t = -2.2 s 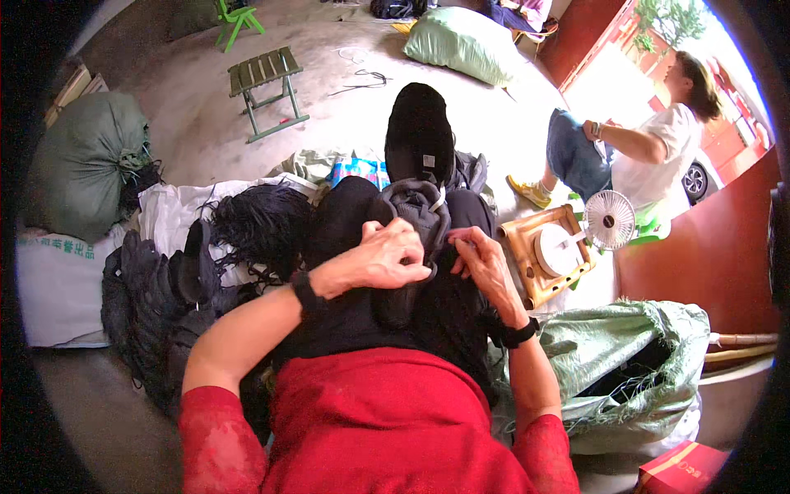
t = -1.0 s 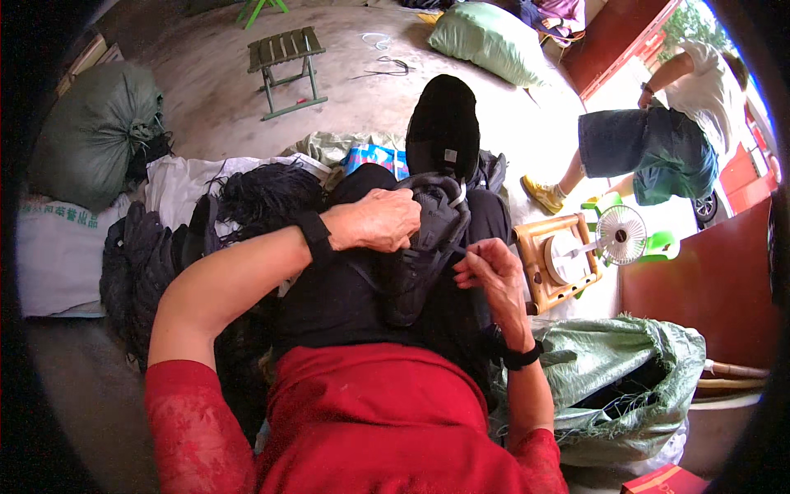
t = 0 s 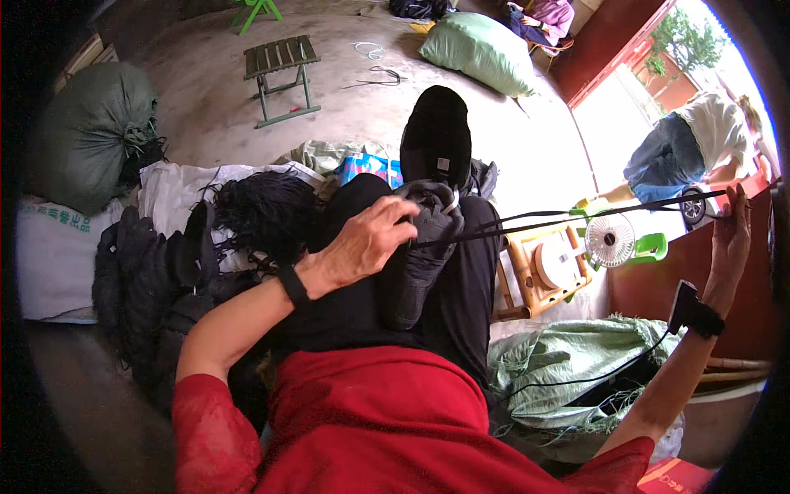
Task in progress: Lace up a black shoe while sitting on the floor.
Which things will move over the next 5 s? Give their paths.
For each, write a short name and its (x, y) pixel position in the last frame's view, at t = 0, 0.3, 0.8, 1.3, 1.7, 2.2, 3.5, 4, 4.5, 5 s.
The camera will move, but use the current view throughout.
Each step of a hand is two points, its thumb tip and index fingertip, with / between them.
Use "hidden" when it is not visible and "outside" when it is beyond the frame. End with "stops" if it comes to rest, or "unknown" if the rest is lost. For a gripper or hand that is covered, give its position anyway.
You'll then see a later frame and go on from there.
black shoelace: (518, 227) (516, 249) (454, 249) (420, 249) (421, 246) (416, 243) (418, 231) (410, 256) (373, 240) (420, 249)
left hand: (406, 240)/(413, 233) (448, 261)/(459, 233) (418, 181)/(426, 175) (425, 226)/(432, 200) (434, 223)/(435, 203) (437, 225)/(435, 220) (392, 222)/(396, 207) (372, 260)/(382, 261) (207, 197)/(213, 191) (398, 256)/(403, 228)
right hand: (740, 206)/(740, 190) (741, 195)/(736, 178) (509, 258)/(507, 253) (442, 265)/(442, 259) (440, 258)/(444, 253) (422, 254)/(432, 261) (427, 256)/(424, 249) (339, 364)/(332, 351) (465, 295)/(458, 295) (447, 251)/(446, 242)

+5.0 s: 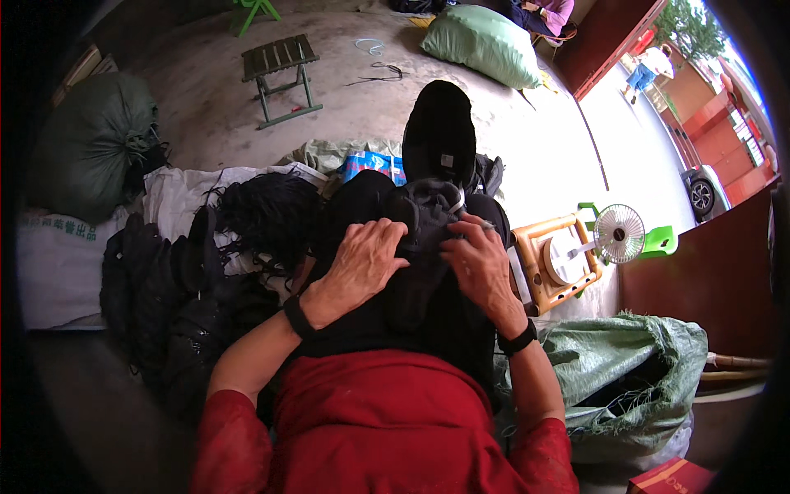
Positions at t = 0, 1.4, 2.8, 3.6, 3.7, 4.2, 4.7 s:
black shoelace: (422, 252) (402, 249) (435, 232) stops
left hand: (400, 259)/(404, 231) (383, 261)/(377, 258) (420, 244)/(424, 239) (414, 243)/(412, 246) (421, 245)/(419, 244) (420, 248)/(419, 246) (420, 248)/(426, 238)
right hand: (450, 252)/(450, 244) (445, 222)/(447, 211) stops

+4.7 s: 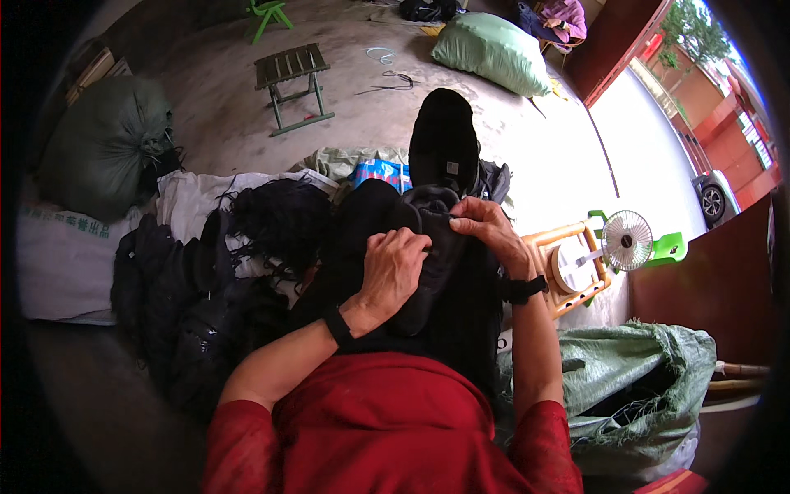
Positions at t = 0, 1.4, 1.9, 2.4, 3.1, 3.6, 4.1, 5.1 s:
black shoelace: (436, 238) (448, 261) (422, 254) (434, 260) (467, 270) (459, 259) (451, 256) (455, 252)
left hand: (424, 253)/(429, 244) (393, 261)/(390, 272) (323, 211)/(325, 209) (236, 164)/(238, 163) (417, 240)/(419, 241) (408, 252)/(411, 254) (417, 264)/(418, 249) (446, 236)/(426, 248)
right hand: (451, 223)/(453, 222) (601, 315)/(599, 313) (499, 259)/(480, 255) (612, 303)/(607, 297) (612, 320)/(610, 316) (519, 262)/(511, 261) (473, 264)/(471, 258) (474, 268)/(471, 262)

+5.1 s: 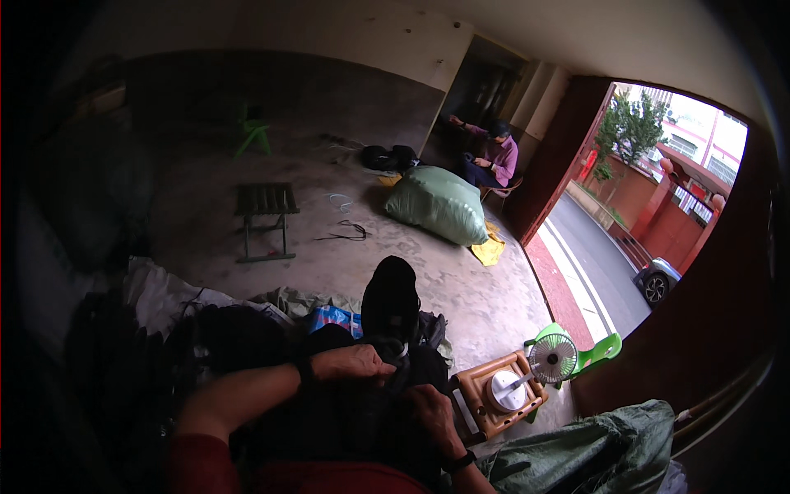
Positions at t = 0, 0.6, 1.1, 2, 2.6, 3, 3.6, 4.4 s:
black shoelace: (397, 384) (406, 384) (358, 358) (378, 392) (375, 389) (377, 387) (381, 387) (392, 374)
left hand: (390, 371)/(374, 381) (386, 378)/(380, 374) (240, 242)/(253, 232) (182, 324)/(184, 323) (174, 318)/(171, 303) (353, 367)/(354, 363) (361, 380)/(357, 377) (362, 381)/(365, 379)
right hand: (414, 397)/(411, 392) (449, 397)/(445, 401) (499, 392)/(492, 385) (411, 398)/(411, 396) (405, 391)/(411, 396) (403, 393)/(410, 397) (401, 394)/(408, 397) (409, 389)/(407, 378)

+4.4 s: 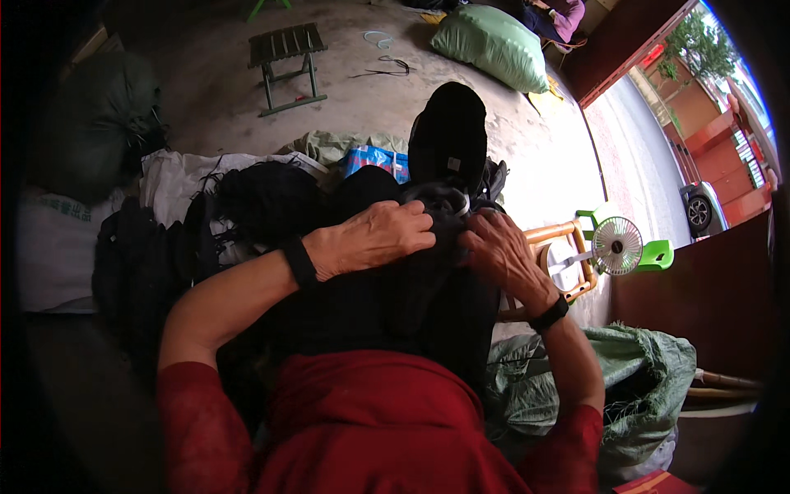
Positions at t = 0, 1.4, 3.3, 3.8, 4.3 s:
black shoelace: (447, 237) (511, 220) hidden (426, 242) (426, 251)
left hand: (408, 246)/(412, 243) (441, 266)/(448, 249) (427, 228)/(442, 213) (282, 117)/(291, 105) (186, 148)/(194, 138)
right hand: (465, 258)/(465, 243) (653, 184)/(647, 170) unknown

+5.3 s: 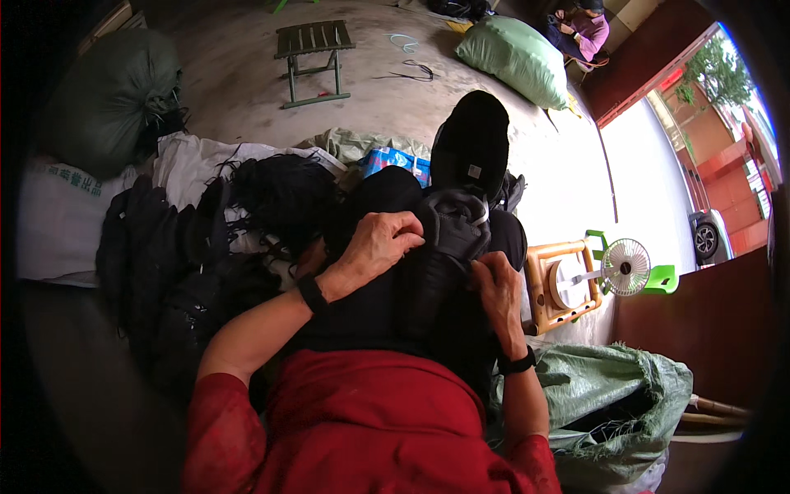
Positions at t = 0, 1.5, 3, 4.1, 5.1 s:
black shoelace: (447, 256) (485, 249) (473, 262) (479, 271) (461, 261)
left hand: (419, 239)/(418, 234) (426, 250)/(433, 235) (445, 273)/(441, 260) (446, 263)/(451, 246) (428, 259)/(449, 248)
right hand: (476, 263)/(479, 266) (579, 203)/(563, 203) (495, 273)/(489, 274) (514, 292)/(510, 293) (487, 280)/(485, 280)

